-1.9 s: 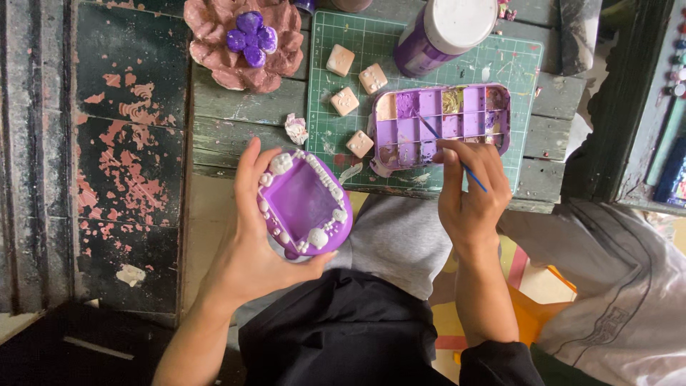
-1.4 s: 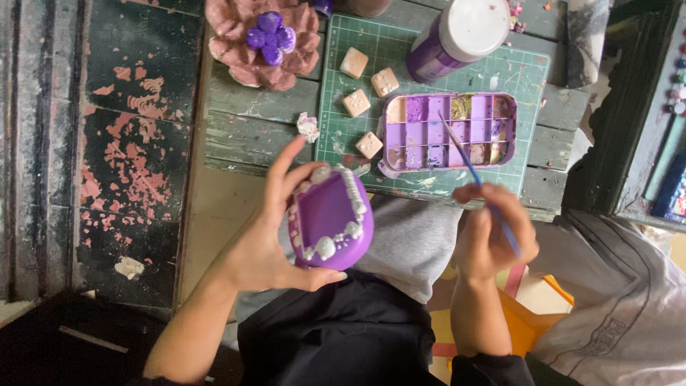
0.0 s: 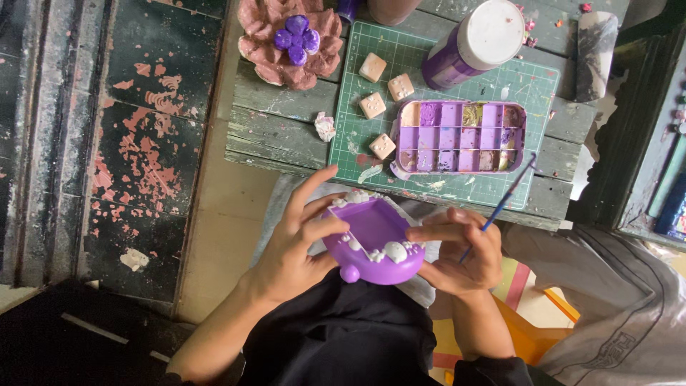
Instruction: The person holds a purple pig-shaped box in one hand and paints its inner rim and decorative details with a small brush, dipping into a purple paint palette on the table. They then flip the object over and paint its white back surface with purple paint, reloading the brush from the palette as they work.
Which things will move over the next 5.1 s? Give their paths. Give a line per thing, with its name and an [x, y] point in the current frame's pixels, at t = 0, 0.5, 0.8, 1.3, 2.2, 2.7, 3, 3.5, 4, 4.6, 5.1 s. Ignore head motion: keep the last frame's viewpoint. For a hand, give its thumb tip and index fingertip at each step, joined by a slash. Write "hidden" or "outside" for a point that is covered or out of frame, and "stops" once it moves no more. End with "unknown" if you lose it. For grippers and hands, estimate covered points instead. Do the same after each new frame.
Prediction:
purple pig-shaped box with white decorations: [373, 237] [374, 243] [371, 242] [369, 239] [338, 196] [340, 198] [340, 199] [347, 202] [352, 206] [351, 207] [345, 202]
thin blue paintbrush: [497, 210] [499, 216] [493, 215] [512, 220] [425, 300] [422, 295] [425, 300] [436, 280] [430, 252] [445, 257] [427, 300]
left hand: [356, 253]/[346, 220] [355, 256]/[350, 233] [350, 252]/[327, 212] [343, 240]/[326, 217] [314, 205]/[295, 190] [313, 205]/[295, 191] [314, 207]/[295, 192] [322, 211]/[303, 195] [324, 214]/[304, 200] [325, 215]/[305, 200] [318, 212]/[300, 197]
right hand: [399, 256]/[476, 226] [402, 263]/[475, 230] [401, 257]/[474, 226] [405, 266]/[493, 230] [442, 331]/[423, 295] [434, 316]/[421, 286] [444, 330]/[426, 292] [465, 309]/[442, 271] [471, 262]/[437, 248] [486, 273]/[458, 257] [441, 329]/[431, 294]

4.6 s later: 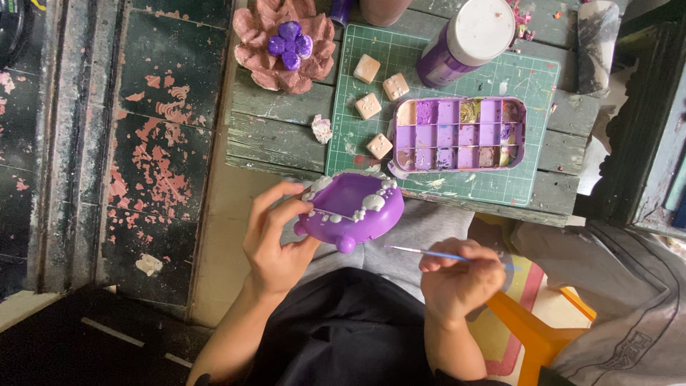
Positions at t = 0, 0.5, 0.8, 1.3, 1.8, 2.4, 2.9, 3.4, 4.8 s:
purple pig-shaped box with white decorations: [352, 208] [346, 203] [344, 202] [343, 202] [340, 202] [338, 203] [337, 205] [337, 210] [334, 217]
thin blue paintbrush: [450, 256] [430, 300] [421, 305] [429, 297] [435, 296] [437, 290] [440, 288] [448, 288] [421, 317]
left hand: [326, 217]/[305, 202] [320, 213]/[300, 199] [318, 213]/[298, 199] [316, 213]/[296, 201] [315, 213]/[294, 200] [313, 212]/[293, 203] [314, 212]/[291, 203] [312, 215]/[290, 208] [304, 216]/[289, 213]
right hand: [492, 272]/[463, 256] [444, 328]/[435, 293] [429, 330]/[422, 295] [441, 322]/[434, 287] [446, 322]/[435, 289] [449, 309]/[438, 281] [449, 309]/[440, 279] [462, 307]/[449, 281] [438, 329]/[423, 306]

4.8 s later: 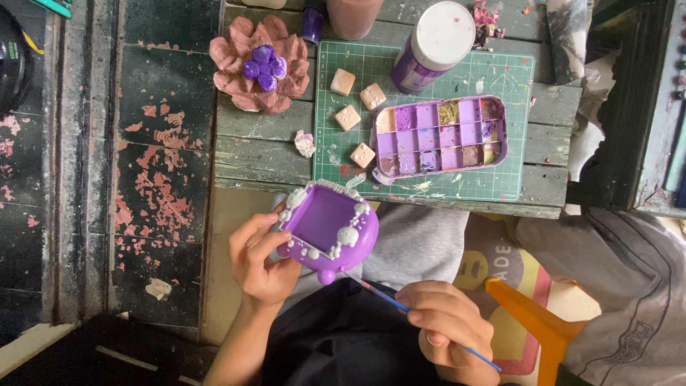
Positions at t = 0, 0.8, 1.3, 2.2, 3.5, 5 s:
purple pig-shaped box with white decorations: [328, 227] [327, 227] [329, 225] [326, 227] [319, 238] [337, 227]
thin blue paintbrush: [420, 321] [419, 329] [419, 327] [444, 313] [470, 310] [482, 299]
left hand: [298, 229]/[283, 228] [300, 229]/[281, 229] [304, 228]/[283, 228] [304, 232]/[282, 229] [297, 235]/[277, 242] [308, 236]/[304, 236]
right hand: [437, 331]/[422, 310] [430, 341]/[420, 317] [426, 340]/[418, 314] [450, 323]/[436, 300] [473, 313]/[455, 295] [504, 309]/[482, 289]

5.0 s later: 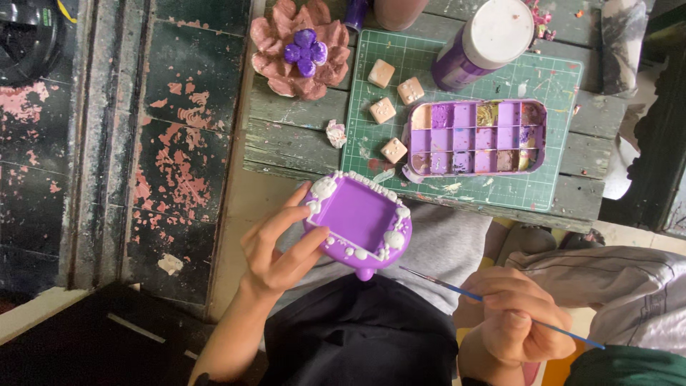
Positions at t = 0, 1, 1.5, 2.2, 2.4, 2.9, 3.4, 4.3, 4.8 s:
purple pig-shaped box with white decorations: [358, 221] [374, 276] [369, 283] [393, 243] [393, 241] [390, 238] [377, 245] [381, 250] [385, 236]
thin blue paintbrush: [501, 308] [452, 226] [455, 269] [457, 260] [454, 252] [445, 240] [469, 233] [472, 156] [526, 212]
left hand: [327, 227]/[326, 227] [357, 265]/[333, 244] [359, 264]/[339, 241] [360, 265]/[359, 251] [361, 260]/[363, 242] [354, 254]/[361, 228] [343, 260]/[344, 230] [347, 250]/[356, 236] [355, 243]/[354, 224]
right hand: [524, 320]/[501, 297] [401, 280]/[441, 239] [407, 276]/[441, 282] [429, 266]/[445, 264] [431, 263]/[440, 258] [422, 254]/[436, 244] [406, 293]/[456, 232] [467, 152]/[465, 142] [539, 216]/[526, 204]

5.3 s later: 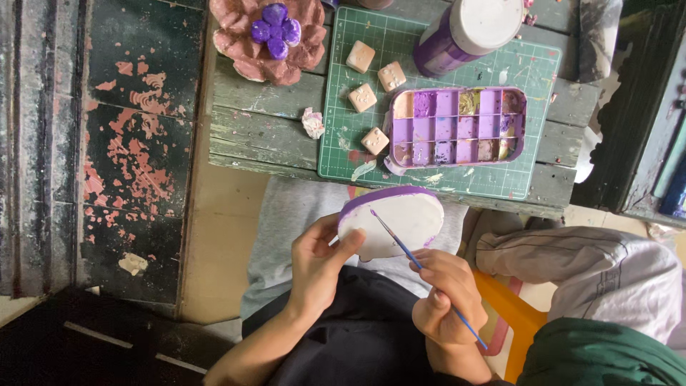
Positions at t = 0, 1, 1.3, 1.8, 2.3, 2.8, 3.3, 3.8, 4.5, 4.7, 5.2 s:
purple pig-shaped box with white decorations: [390, 222] [396, 208] [393, 208] [393, 208] [392, 207] [391, 207] [392, 205] [389, 205] stops
thin blue paintbrush: [429, 279] [451, 258] [444, 265] [465, 254] [459, 257] [422, 275] [452, 265] [433, 273] [438, 277] [438, 277] [435, 287]
right hand: [441, 287]/[431, 271] [457, 272]/[451, 251] [450, 274]/[443, 253] [469, 267]/[460, 245] [467, 263]/[455, 244] [435, 276]/[427, 260] [453, 270]/[441, 254] [442, 274]/[436, 259] [440, 277]/[436, 261] [445, 276]/[439, 262] [435, 281]/[430, 267]

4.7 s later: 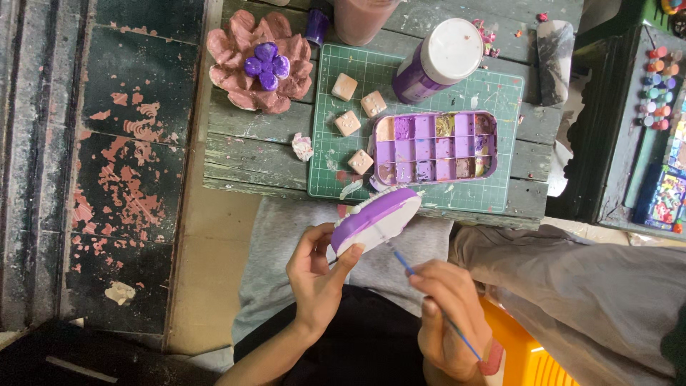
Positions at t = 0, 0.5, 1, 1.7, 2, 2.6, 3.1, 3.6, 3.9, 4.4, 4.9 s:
purple pig-shaped box with white decorations: [375, 222] [375, 221] [374, 219] [369, 220] [366, 221] [362, 223] [361, 223] [357, 222] [355, 223] [357, 220] [359, 219]
thin blue paintbrush: [426, 289] [423, 300] [420, 298] [432, 287] [409, 288] [416, 281] [412, 283] [438, 267] [430, 278] [428, 268] [402, 299]
left hand: [358, 250]/[342, 227] [357, 247]/[340, 226] [358, 246]/[341, 224] [353, 245]/[336, 223] [345, 246]/[329, 224] [338, 249]/[324, 226] [338, 247]/[324, 225] [332, 245]/[320, 225] [330, 246]/[319, 224] [331, 244]/[323, 224] [334, 244]/[325, 225]
right hand: [432, 288]/[426, 275] [423, 293]/[418, 280] [416, 294]/[412, 281] [429, 281]/[424, 268] [417, 284]/[415, 273] [418, 275]/[415, 264] [418, 278]/[416, 265] [435, 270]/[430, 255] [426, 268]/[422, 259] [425, 269]/[421, 256] [399, 280]/[394, 266]

